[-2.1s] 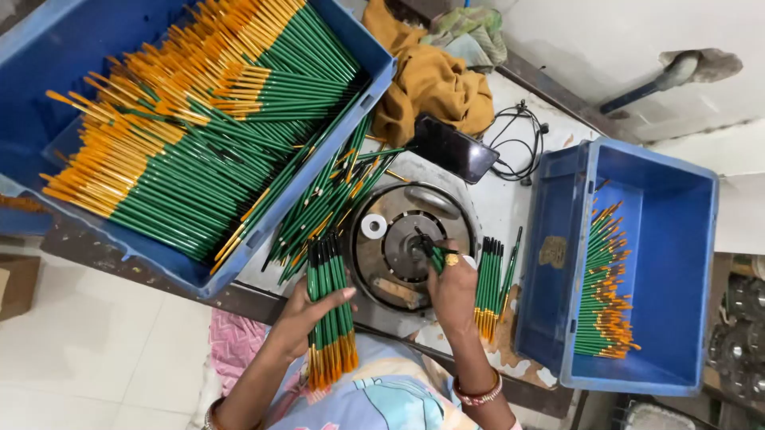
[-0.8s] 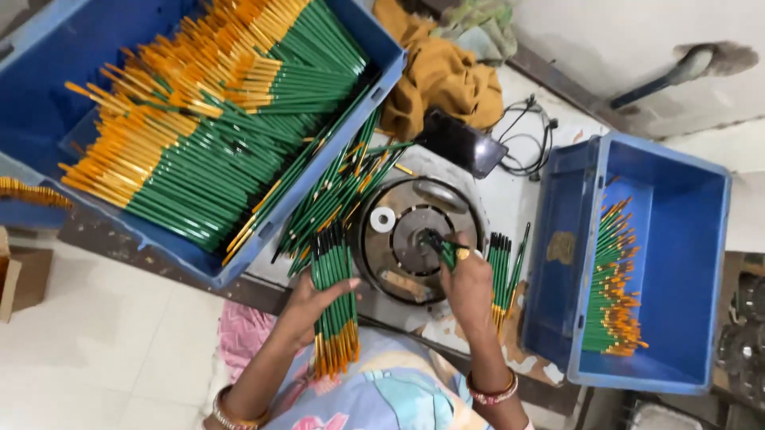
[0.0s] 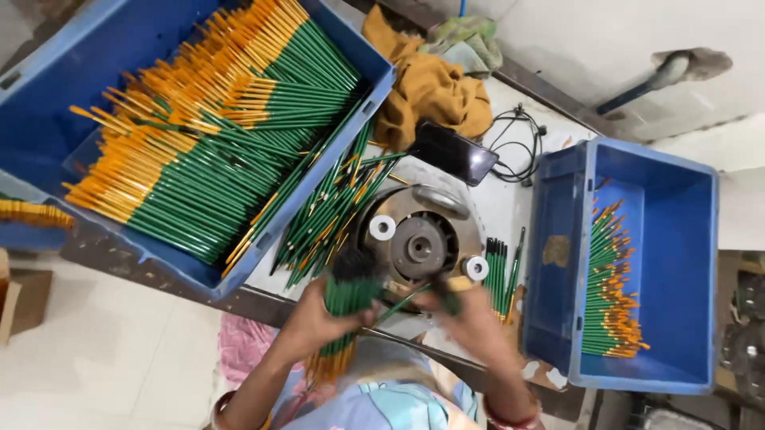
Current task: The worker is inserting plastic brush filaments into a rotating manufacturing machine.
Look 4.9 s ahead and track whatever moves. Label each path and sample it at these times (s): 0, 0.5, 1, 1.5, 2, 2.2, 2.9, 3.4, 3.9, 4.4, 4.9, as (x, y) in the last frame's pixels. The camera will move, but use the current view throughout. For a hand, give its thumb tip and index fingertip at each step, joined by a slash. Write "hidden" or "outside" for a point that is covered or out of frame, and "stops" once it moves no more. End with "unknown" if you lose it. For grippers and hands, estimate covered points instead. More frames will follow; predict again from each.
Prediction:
large bundle of green paintbrushes: (343, 311) (338, 319) (339, 313) (359, 316) (353, 320) (352, 319) (243, 280) (308, 283) (335, 235) (334, 233) (330, 274)
small bunch of green paintbrushes: (447, 296) (447, 266) (448, 255) (474, 277) (453, 283) (444, 286) (610, 308) hidden hidden hidden hidden
left hand: (371, 311)/(366, 281) (357, 295)/(352, 285) (363, 302)/(352, 294) (381, 315)/(377, 295) (376, 325)/(371, 299) (379, 326)/(374, 294) (255, 276)/(264, 260) (323, 269)/(318, 245) (354, 234)/(359, 200) (353, 232)/(359, 207) (346, 265)/(347, 237)
right hand: (434, 297)/(436, 281) (444, 268)/(454, 253) (442, 260)/(452, 249) (455, 264)/(458, 278) (435, 263)/(425, 268) (435, 260)/(418, 255) (527, 297)/(536, 280) (588, 302)/(598, 297) (461, 301)/(484, 275) (480, 278)/(487, 252) (486, 253)/(489, 229)

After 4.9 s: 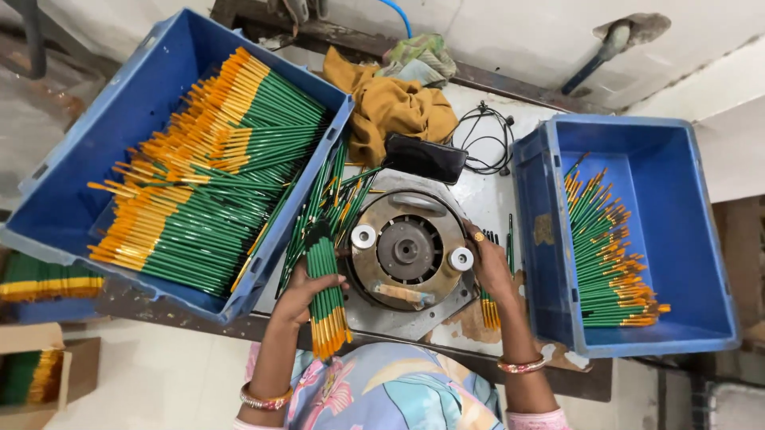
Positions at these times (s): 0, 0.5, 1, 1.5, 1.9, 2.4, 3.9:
large bundle of green paintbrushes: (324, 290) (350, 325) (337, 324) stops
small bunch of green paintbrushes: hidden hidden (516, 265) (430, 258) (427, 259) (506, 256) (505, 261)
left hand: (337, 279)/(335, 254) (376, 321)/(367, 298) (347, 302)/(348, 291) (349, 308)/(349, 295) (357, 319)/(356, 308) (353, 305)/(354, 302) (355, 310)/(354, 292)
right hand: (467, 243)/(465, 220) (388, 304)/(392, 287) (505, 255)/(495, 256) (420, 258)/(420, 254) (415, 261)/(413, 254) (488, 256)/(483, 257) (483, 260)/(480, 262)

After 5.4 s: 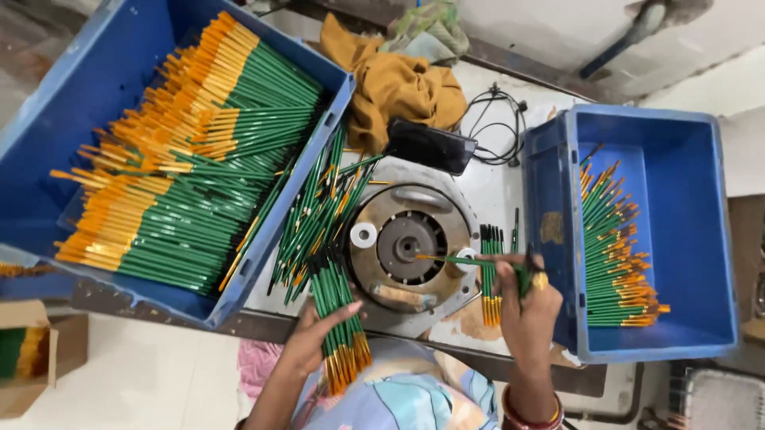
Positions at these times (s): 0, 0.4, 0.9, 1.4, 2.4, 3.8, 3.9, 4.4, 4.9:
large bundle of green paintbrushes: (337, 318) (334, 323) (339, 329) (335, 321) (336, 336) (335, 329) (331, 341) (321, 340) (315, 341)
small bunch of green paintbrushes: (525, 275) (425, 263) (424, 263) (513, 280) (443, 262) (429, 257) (447, 272) (492, 310) (409, 277)
left hand: (353, 308)/(348, 288) (349, 307)/(347, 303) (356, 322)/(346, 302) (351, 307)/(344, 301) (354, 329)/(351, 318) (353, 325)/(350, 309) (352, 336)/(348, 315) (335, 329)/(333, 311) (332, 333)/(325, 314)
right hand: (501, 261)/(495, 259) (428, 274)/(426, 255) (425, 275)/(423, 255) (476, 278)/(471, 276) (433, 272)/(436, 257) (429, 264)/(431, 248) (431, 271)/(428, 260) (463, 296)/(471, 292) (423, 284)/(418, 263)

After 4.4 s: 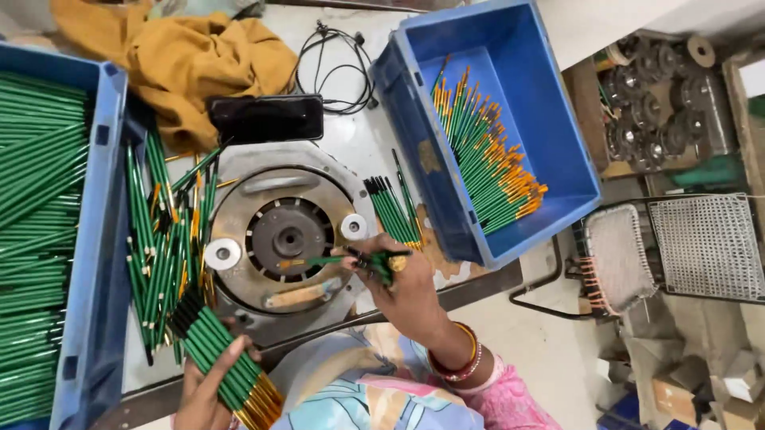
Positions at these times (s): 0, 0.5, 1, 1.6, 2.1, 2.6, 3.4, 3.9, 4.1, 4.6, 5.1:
large bundle of green paintbrushes: (227, 362) (224, 363) (221, 371) (224, 357) (212, 377) (226, 361) (236, 358) (243, 364) (239, 351) (234, 350) (243, 365)
small bunch of green paintbrushes: (378, 264) (298, 255) (310, 283) (358, 244) (264, 293) (409, 229) (318, 240) (353, 263) (414, 242) (323, 233) (361, 248)
left hand: (237, 344)/(232, 324) (239, 348)/(227, 329) (249, 370)/(234, 346) (243, 336)/(235, 327) (236, 357)/(230, 348) (235, 342)/(231, 321) (242, 339)/(243, 327) (263, 341)/(254, 328) (255, 335)/(238, 307) (249, 329)/(239, 323) (267, 356)/(262, 337)
right hand: (342, 264)/(351, 254) (316, 255)/(301, 236) (297, 274)/(291, 253) (335, 255)/(335, 247) (251, 309)/(236, 285) (379, 226)/(382, 220) (322, 249)/(308, 227) (316, 280)/(316, 268) (373, 231)/(379, 222) (323, 240)/(316, 223) (329, 253)/(329, 243)

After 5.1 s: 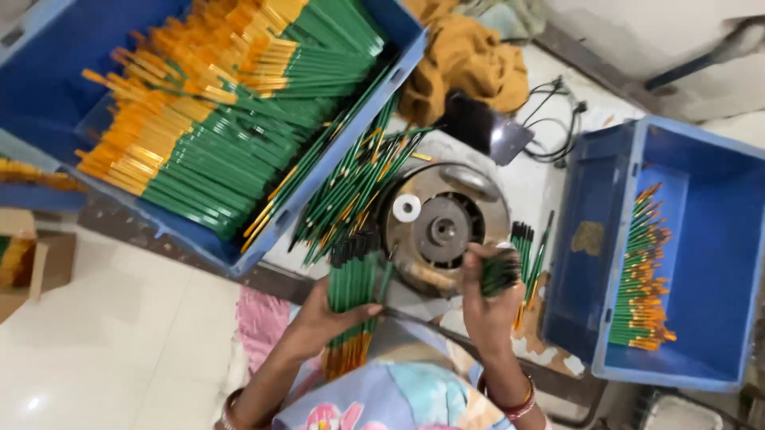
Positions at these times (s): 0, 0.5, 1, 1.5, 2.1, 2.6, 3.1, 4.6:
large bundle of green paintbrushes: (351, 305) (345, 297) (337, 290) (352, 303) (350, 290) (339, 285) (337, 301) (344, 303)
small bunch of green paintbrushes: (498, 272) (560, 289) (466, 245) (477, 291) (565, 278) (463, 256) (456, 250) (482, 254)
left hand: (376, 309)/(374, 293) (364, 294)/(358, 282) (357, 281)/(349, 273) (378, 312)/(373, 296) (370, 281)/(370, 275) (358, 277)/(355, 264) (358, 294)/(358, 281) (368, 296)/(367, 283)
right hand: (468, 260)/(472, 252) (524, 259)/(524, 256) (462, 253)/(471, 236) (467, 268)/(473, 260) (524, 266)/(521, 270) (460, 263)/(464, 245) (455, 254)/(457, 235) (464, 249)/(458, 235)

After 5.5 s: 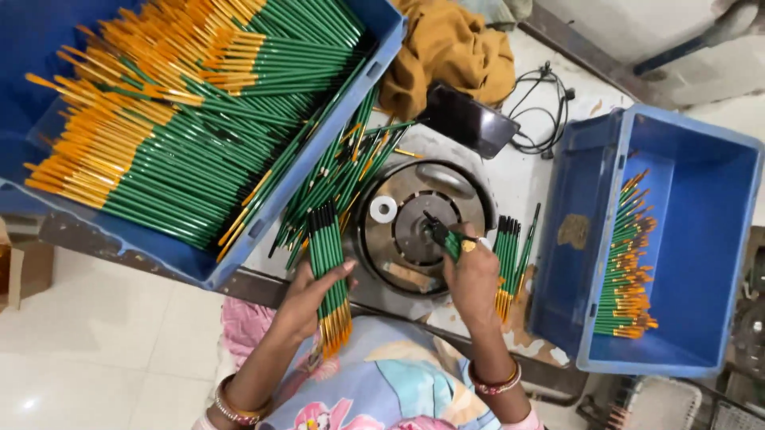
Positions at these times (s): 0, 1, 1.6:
small bunch of green paintbrushes: (446, 239) (551, 274) (445, 242)
right hand: (447, 249)/(452, 229) (511, 252)/(516, 249) (444, 249)/(455, 234)

